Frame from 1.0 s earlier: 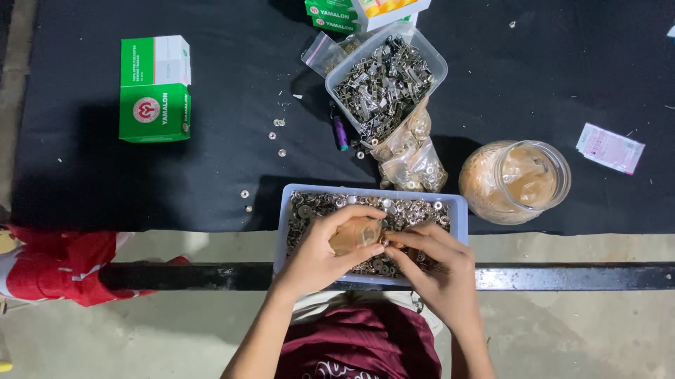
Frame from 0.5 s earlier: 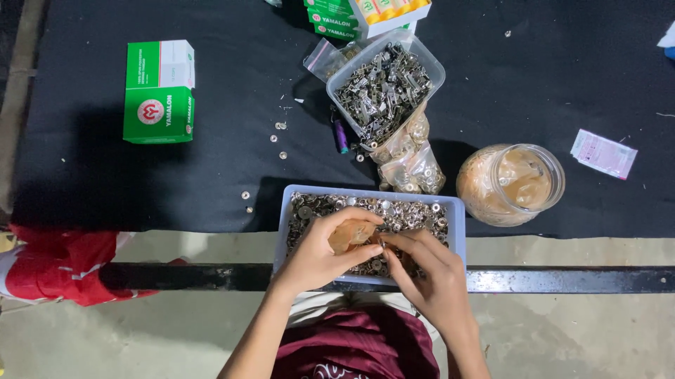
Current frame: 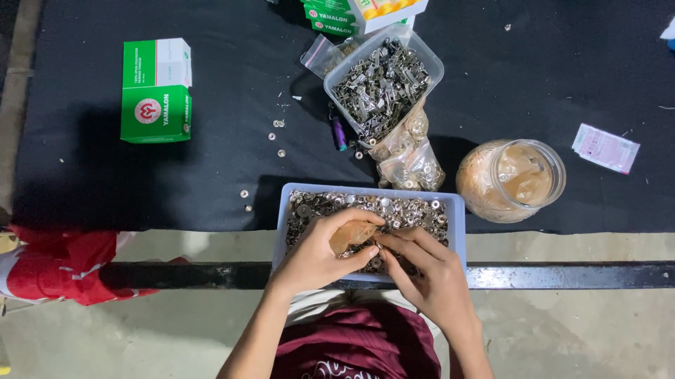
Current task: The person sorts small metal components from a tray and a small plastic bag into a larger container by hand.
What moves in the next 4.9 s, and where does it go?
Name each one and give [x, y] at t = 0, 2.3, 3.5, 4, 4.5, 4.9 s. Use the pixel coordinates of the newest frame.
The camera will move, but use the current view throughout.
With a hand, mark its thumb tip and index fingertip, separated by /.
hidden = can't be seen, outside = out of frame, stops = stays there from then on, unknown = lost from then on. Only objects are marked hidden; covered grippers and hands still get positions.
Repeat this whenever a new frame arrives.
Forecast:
small clear brownish zip bag: [352, 236] [331, 209] [334, 209] [335, 204] [332, 206] [339, 214]
left hand: [377, 248]/[385, 226] [348, 208]/[351, 190] [361, 218]/[356, 197] [359, 212]/[360, 198] [350, 201]/[351, 202] [343, 194]/[361, 193]
right hand: [383, 255]/[375, 238] outside [389, 238]/[377, 225] [385, 227]/[381, 222] [398, 236]/[387, 220] [402, 228]/[389, 217]

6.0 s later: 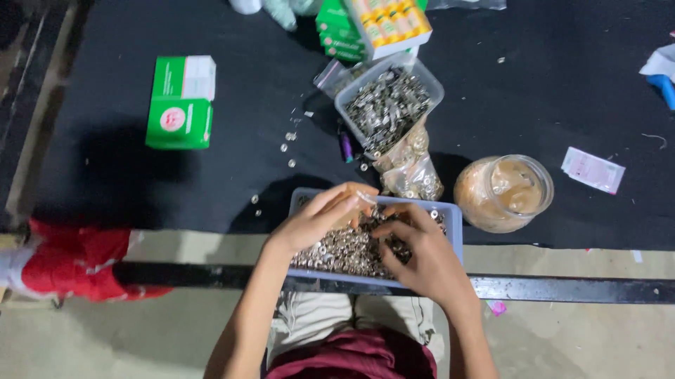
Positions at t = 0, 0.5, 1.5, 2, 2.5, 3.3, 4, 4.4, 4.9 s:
small clear brownish zip bag: [353, 207] [359, 213] [338, 187] [335, 185] [339, 187] [354, 213] [355, 222] [355, 216] [336, 191]
left hand: [357, 197]/[376, 191] [366, 208]/[381, 206] [338, 180]/[354, 170] [332, 177]/[351, 169] [339, 180]/[355, 173] [363, 212]/[379, 205] [371, 242]/[375, 209] [368, 226]/[380, 206] [353, 198]/[355, 176]
right hand: [382, 244]/[373, 236] [389, 256]/[375, 237] [335, 258]/[337, 251] [322, 262]/[302, 260] [314, 263]/[321, 260] [390, 224]/[388, 212] [381, 230]/[383, 206] [392, 224]/[389, 216] [354, 250]/[351, 242]

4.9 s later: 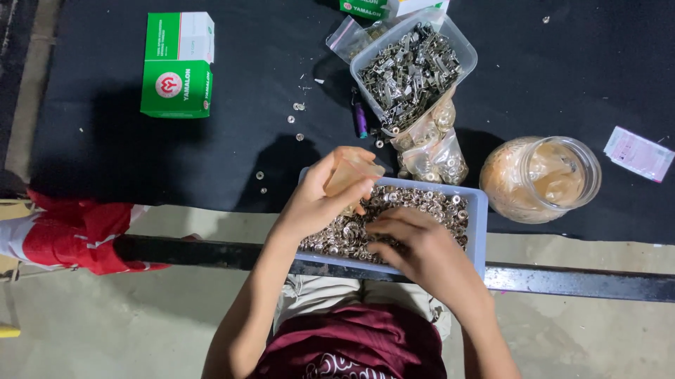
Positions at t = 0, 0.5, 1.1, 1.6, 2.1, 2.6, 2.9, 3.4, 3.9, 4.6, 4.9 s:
small clear brownish zip bag: [350, 177] [341, 170] [365, 194] [372, 212] [368, 210] [365, 219] [364, 218] [371, 222] [371, 224] [357, 171] [347, 166]
left hand: [370, 186]/[372, 159] [357, 166]/[353, 143] [390, 219]/[385, 178] [390, 234]/[393, 196] [391, 234]/[392, 201] [392, 238]/[394, 209] [386, 236]/[391, 210] [380, 240]/[391, 211] [379, 245]/[393, 214] [366, 180]/[376, 150] [357, 169]/[364, 145]
right hand: [369, 245]/[365, 235] [353, 241]/[355, 239] [413, 219]/[411, 208] [411, 222]/[416, 211] [415, 226]/[419, 215] [402, 233]/[399, 222] [397, 233]/[394, 220] [396, 235]/[396, 226] [391, 241]/[393, 233] [378, 242]/[373, 231] [353, 243]/[351, 239]

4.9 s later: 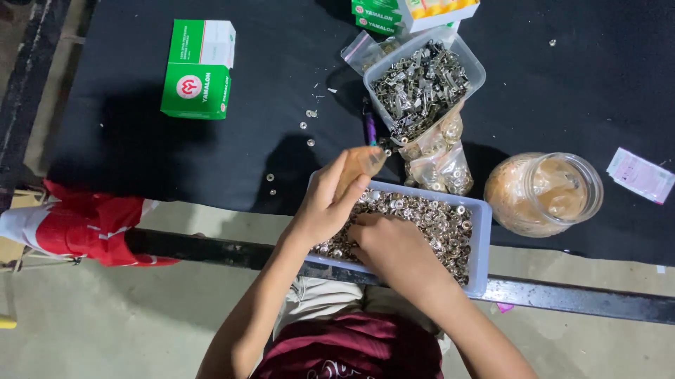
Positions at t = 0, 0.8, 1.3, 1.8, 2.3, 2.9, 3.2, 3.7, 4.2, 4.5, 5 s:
small clear brownish zip bag: [359, 169] [374, 206] [345, 164] [379, 201] [380, 209] [377, 201] [377, 203] [363, 180] [372, 195] [371, 202] [372, 205]
left hand: [368, 173]/[376, 149] [393, 226]/[395, 193] [347, 168]/[354, 149] [401, 219]/[396, 185] [398, 231]/[398, 196] [391, 221]/[387, 186] [391, 221]/[388, 192] [368, 183]/[372, 182] [389, 220]/[376, 186] [385, 212]/[394, 198] [394, 216]/[398, 196]
right hand: [359, 245]/[357, 242] [402, 220]/[394, 210] [365, 207]/[360, 199] [429, 211]/[434, 198] [411, 218]/[415, 211] [409, 224]/[423, 208] [397, 229]/[415, 221] [400, 222]/[401, 207] [396, 217]/[394, 207] [400, 216]/[400, 213] [417, 212]/[410, 197]

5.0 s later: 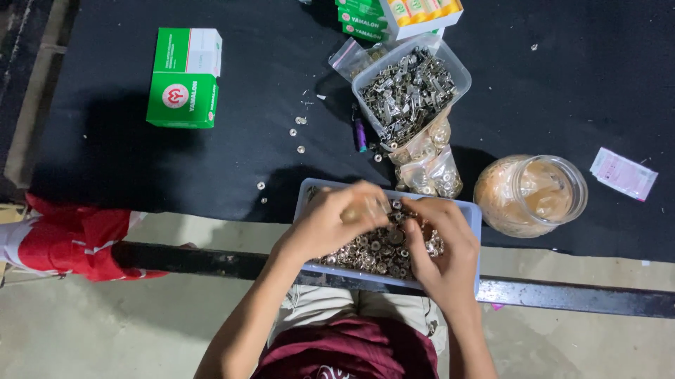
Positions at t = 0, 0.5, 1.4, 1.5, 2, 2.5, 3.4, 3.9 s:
small clear brownish zip bag: [364, 212] [329, 177] [352, 177] [352, 177] [349, 172] [363, 211] [365, 215] [363, 222]
left hand: [385, 221]/[389, 202] [330, 182]/[337, 150] [354, 183]/[366, 157] [352, 181]/[366, 157] [346, 178]/[362, 158] [388, 235]/[389, 193] [385, 229]/[384, 209] [385, 234]/[389, 216]
right hand: [408, 217]/[401, 203] [334, 263]/[341, 213] [377, 247]/[377, 237] [366, 250]/[361, 239] [330, 258]/[322, 248] [397, 227]/[383, 216] [396, 231]/[385, 213] [394, 233]/[387, 217]

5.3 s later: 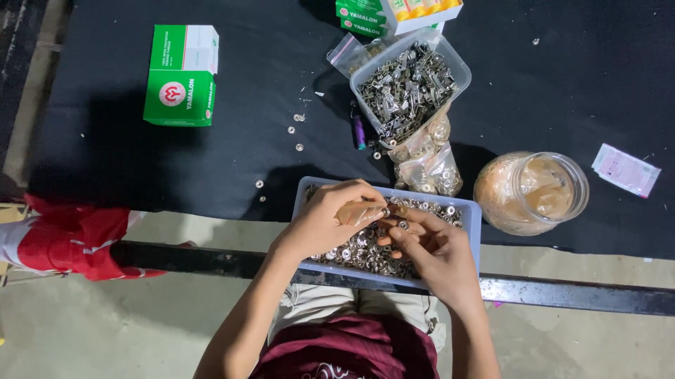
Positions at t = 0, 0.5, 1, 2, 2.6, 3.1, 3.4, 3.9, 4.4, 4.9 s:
small clear brownish zip bag: [360, 214] [361, 213] [360, 222] [356, 219] [365, 225] [356, 221] [353, 220] [334, 196] [331, 184] [362, 207]
left hand: [377, 216]/[386, 203] [379, 217]/[384, 205] [378, 230]/[390, 215] [389, 230]/[395, 209] [378, 242]/[372, 226] [364, 234]/[367, 216] [357, 224]/[364, 213] [361, 188]/[354, 191] [344, 185]/[344, 154] [385, 232]/[382, 185]
right hand: [391, 234]/[392, 208] [402, 230]/[390, 206] [405, 223]/[393, 236] [406, 226]/[401, 220] [396, 227]/[380, 215] [376, 200]/[355, 161] [366, 207]/[352, 167] [385, 213]/[375, 200] [365, 239]/[361, 236] [411, 210]/[410, 205]

